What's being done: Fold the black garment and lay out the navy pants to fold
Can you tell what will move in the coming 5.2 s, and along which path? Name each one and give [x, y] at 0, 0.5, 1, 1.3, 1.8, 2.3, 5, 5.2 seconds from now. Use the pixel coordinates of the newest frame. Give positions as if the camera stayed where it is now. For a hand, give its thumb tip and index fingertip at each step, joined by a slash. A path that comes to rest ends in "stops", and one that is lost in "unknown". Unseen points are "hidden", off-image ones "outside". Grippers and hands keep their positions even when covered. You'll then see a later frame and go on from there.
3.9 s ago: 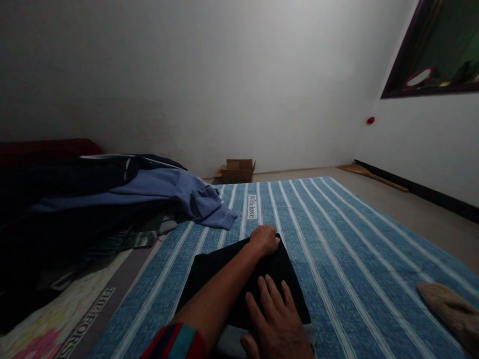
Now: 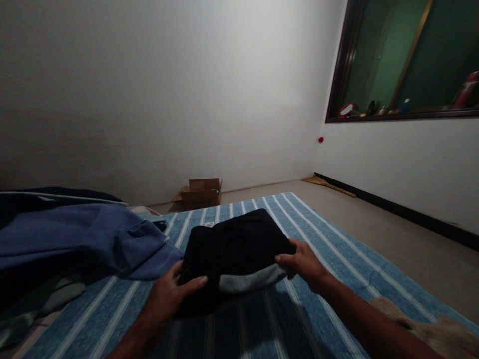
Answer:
black garment with grey stripe: [236, 254] [276, 202] [283, 209] [284, 209] [284, 208] [288, 216] stops
right hand: [277, 259]/[277, 252] [297, 198]/[298, 200] [307, 207]/[309, 209] [309, 208]/[313, 209] [295, 203]/[299, 202] [281, 215]/[282, 214] unknown

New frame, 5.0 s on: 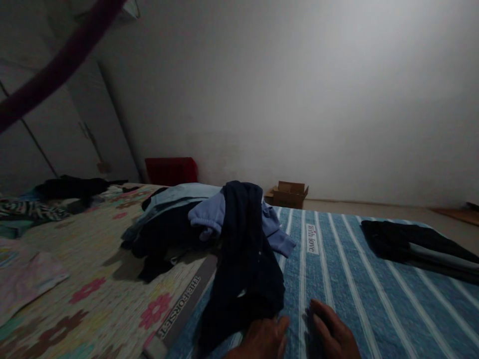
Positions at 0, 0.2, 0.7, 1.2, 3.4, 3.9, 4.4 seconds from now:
navy pants with white logo: [245, 259] [245, 259] [250, 261] [261, 250] [336, 305] [342, 299] [348, 298]
lavender-blue sweatshirt: [213, 214] [213, 214] [213, 214] [213, 214] [222, 212] [233, 203] [257, 220]
left hand: [283, 344]/[293, 328] [282, 346]/[291, 333] [238, 278]/[242, 276] [294, 297]/[294, 305] [251, 204]/[250, 201] [259, 201]/[249, 185] [283, 245]/[277, 242]

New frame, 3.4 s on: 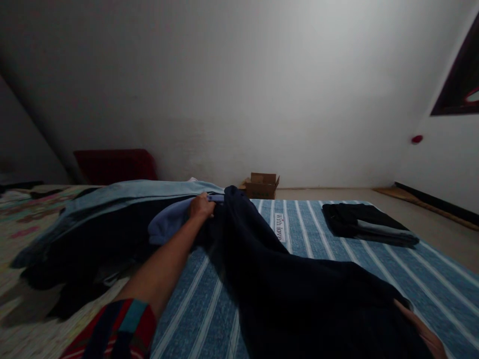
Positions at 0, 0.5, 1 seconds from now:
navy pants with white logo: [299, 294] [305, 286] [309, 286]
lavender-blue sweatshirt: [176, 216] [189, 205] [220, 220]
left hand: [212, 204]/[212, 200] [221, 199]/[209, 182] [248, 244]/[243, 241]

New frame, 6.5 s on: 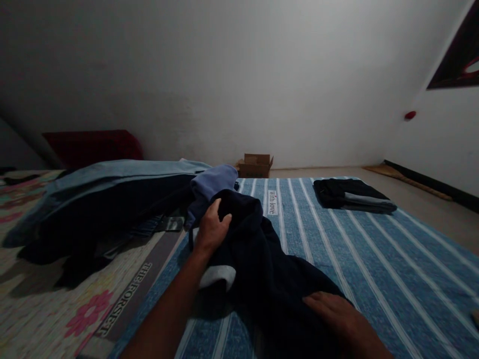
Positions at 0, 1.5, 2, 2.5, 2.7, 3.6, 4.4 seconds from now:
navy pants with white logo: [269, 269] [282, 258] [285, 264] [290, 264] [294, 264] [310, 260] [322, 276]
left hand: [229, 213]/[222, 197] [213, 240]/[209, 229] unknown
right hand: [321, 336]/[296, 303] [402, 278]/[402, 269] [422, 280]/[426, 269] [349, 235]/[349, 230] [353, 224]/[356, 226] [283, 323]/[270, 306] [298, 355]/[305, 358]

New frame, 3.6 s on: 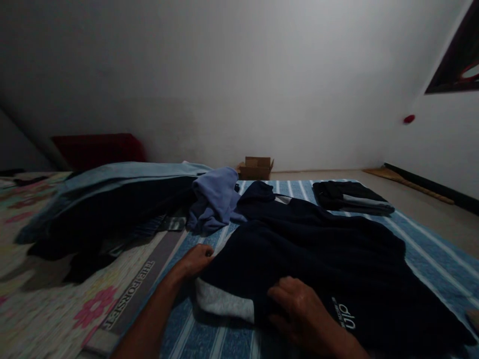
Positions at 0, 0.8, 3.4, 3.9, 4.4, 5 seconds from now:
navy pants with white logo: [307, 259] [316, 273] [292, 273] [292, 263] [292, 266] [301, 270]
left hand: [216, 259]/[210, 264] [192, 238]/[189, 237] [157, 270]/[147, 264] [284, 314]/[292, 293] [293, 327]/[293, 290] [306, 353]/[298, 292]
right hand: [280, 320]/[268, 303] [293, 349]/[299, 352] outside [428, 312]/[430, 315] [425, 317]/[429, 326] unknown

